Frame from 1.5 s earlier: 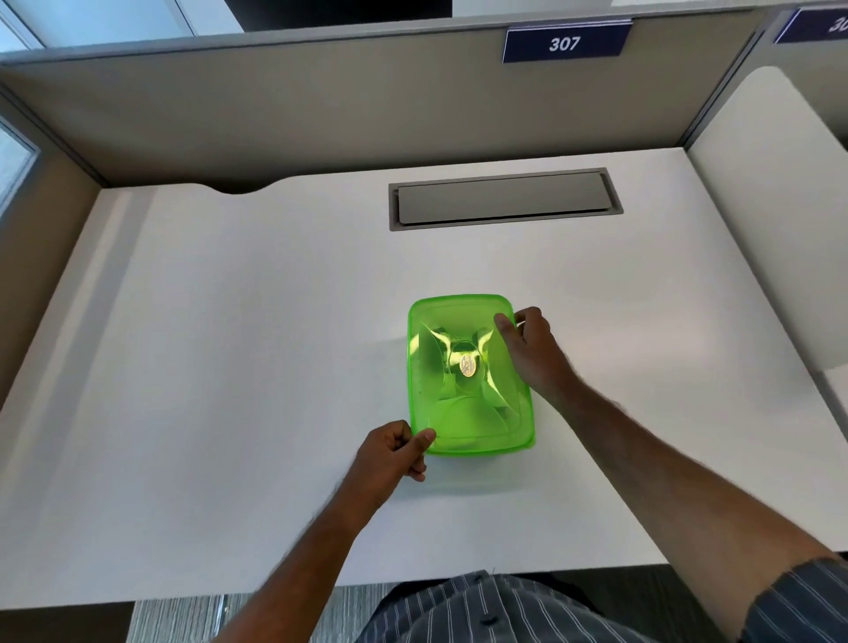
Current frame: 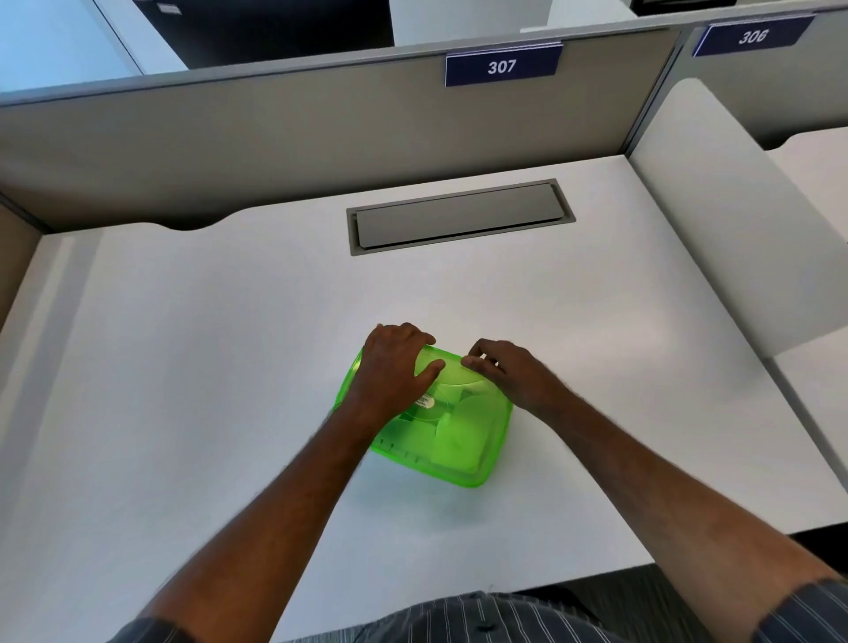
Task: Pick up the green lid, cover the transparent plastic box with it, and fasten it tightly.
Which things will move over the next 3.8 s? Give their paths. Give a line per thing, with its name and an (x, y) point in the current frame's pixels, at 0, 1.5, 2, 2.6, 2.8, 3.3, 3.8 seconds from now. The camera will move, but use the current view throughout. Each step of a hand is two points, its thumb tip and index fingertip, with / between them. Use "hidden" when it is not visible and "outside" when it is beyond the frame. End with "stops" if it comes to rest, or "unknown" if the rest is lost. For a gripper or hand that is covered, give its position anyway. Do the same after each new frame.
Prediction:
transparent plastic box with green lid: (427, 412) (442, 428) (442, 427) (440, 415) (436, 385) (415, 296) (402, 257)
left hand: (440, 361)/(428, 345) (456, 362)/(453, 355) (364, 419)/(354, 419) (363, 416)/(355, 427) (360, 383)/(351, 395) (346, 294)/(337, 304) (341, 257)/(333, 269)
right hand: (463, 357)/(473, 369) (483, 329)/(494, 350) (506, 390)/(524, 410) (505, 380)/(522, 399) (501, 351)/(517, 370) (474, 269)/(486, 281) (455, 234)/(467, 246)

